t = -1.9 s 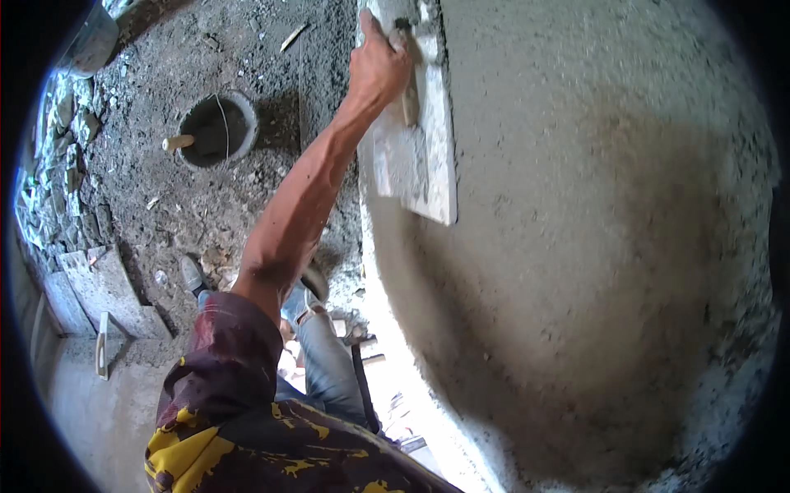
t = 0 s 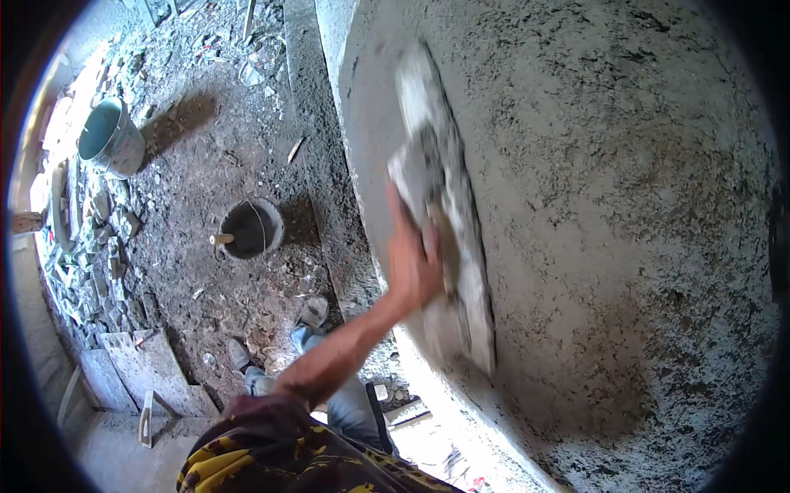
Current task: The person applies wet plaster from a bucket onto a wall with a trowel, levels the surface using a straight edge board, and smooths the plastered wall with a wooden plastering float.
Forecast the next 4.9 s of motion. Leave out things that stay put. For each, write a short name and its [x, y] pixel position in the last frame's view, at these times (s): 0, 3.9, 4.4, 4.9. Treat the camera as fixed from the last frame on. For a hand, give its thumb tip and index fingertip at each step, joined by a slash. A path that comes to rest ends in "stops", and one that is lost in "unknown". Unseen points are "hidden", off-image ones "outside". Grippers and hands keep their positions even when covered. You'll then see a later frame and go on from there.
wooden plastering float: [444, 210] [412, 282] [466, 219] [408, 264]
left hand: [430, 205]/[387, 167] [408, 295]/[384, 280] [455, 274]/[429, 223] [400, 255]/[369, 232]

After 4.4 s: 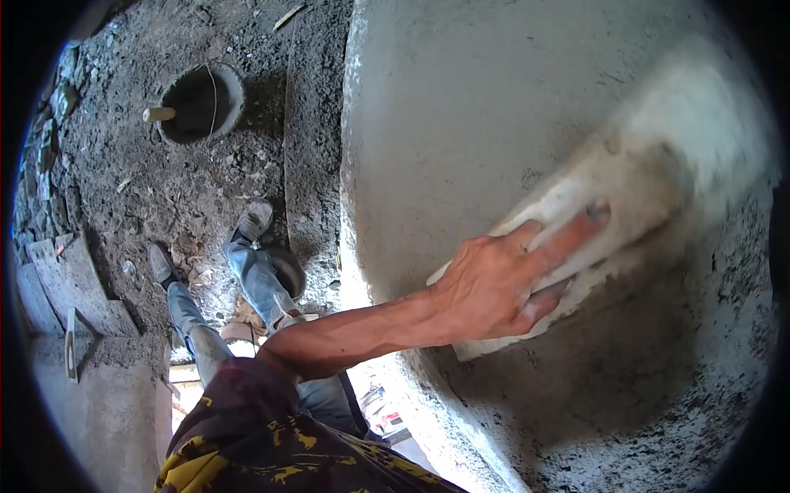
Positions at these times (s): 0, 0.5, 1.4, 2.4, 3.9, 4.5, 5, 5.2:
wooden plastering float: [605, 203] [428, 200] [530, 302] [385, 278] [81, 279] hidden hidden hidden
left hand: [544, 265]/[544, 178] [422, 186]/[382, 137] [464, 369]/[440, 323] [372, 280]/[367, 271] [95, 256]/[97, 222] unknown

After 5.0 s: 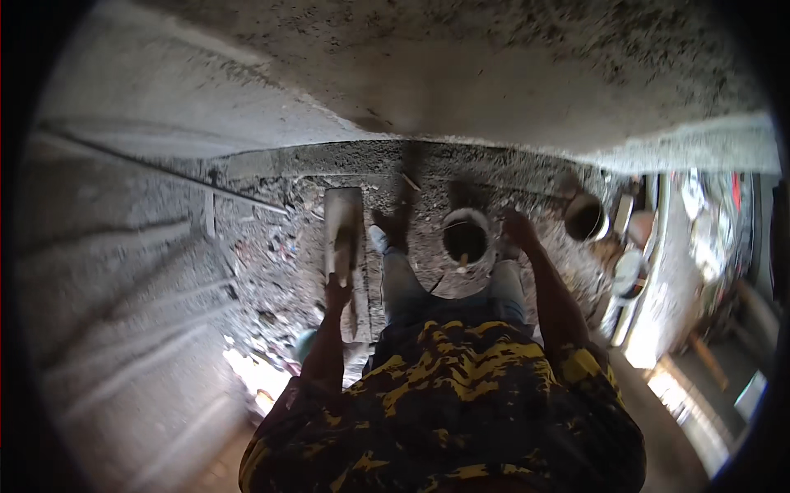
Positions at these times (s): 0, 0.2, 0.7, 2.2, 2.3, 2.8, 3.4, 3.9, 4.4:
wooden plastering float: [346, 259] [328, 249] [375, 211] [286, 143] [280, 142] [331, 139] [359, 139] [330, 135] [326, 130]
left hand: [349, 280]/[335, 272] [326, 265]/[318, 252] [376, 237]/[378, 217] [110, 46]/[86, 60] [114, 46]/[88, 58] [153, 24]/[127, 25] [147, 28]/[120, 29] [137, 36]/[111, 41] [121, 45]/[97, 52]
right hand: [504, 223]/[504, 211] [505, 328]/[502, 331] [392, 227]/[391, 225] [312, 161]/[309, 161] [307, 159]/[302, 161] [354, 148]/[352, 152] [379, 146]/[376, 152] [345, 145]/[347, 152] [343, 141]/[344, 141]

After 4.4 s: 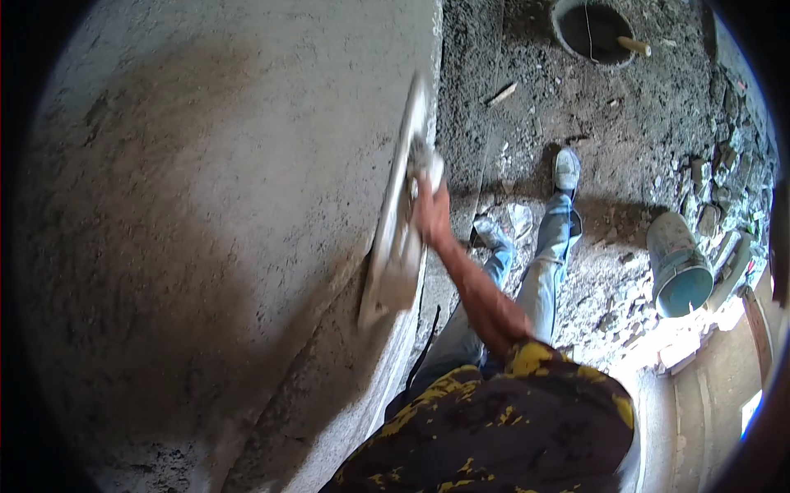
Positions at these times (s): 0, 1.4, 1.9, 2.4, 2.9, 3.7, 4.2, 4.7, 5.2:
wooden plastering float: [399, 203] [362, 194] [348, 247] [311, 301] [194, 329] [403, 187] [221, 121] [94, 226] [484, 193]
right hand: [425, 175]/[424, 172] [378, 132]/[400, 134] [373, 220]/[397, 195] [324, 275]/[352, 224] [245, 357]/[272, 306] [415, 169]/[423, 169] [272, 166]/[293, 107] [142, 285]/[140, 153] [500, 166]/[509, 181]

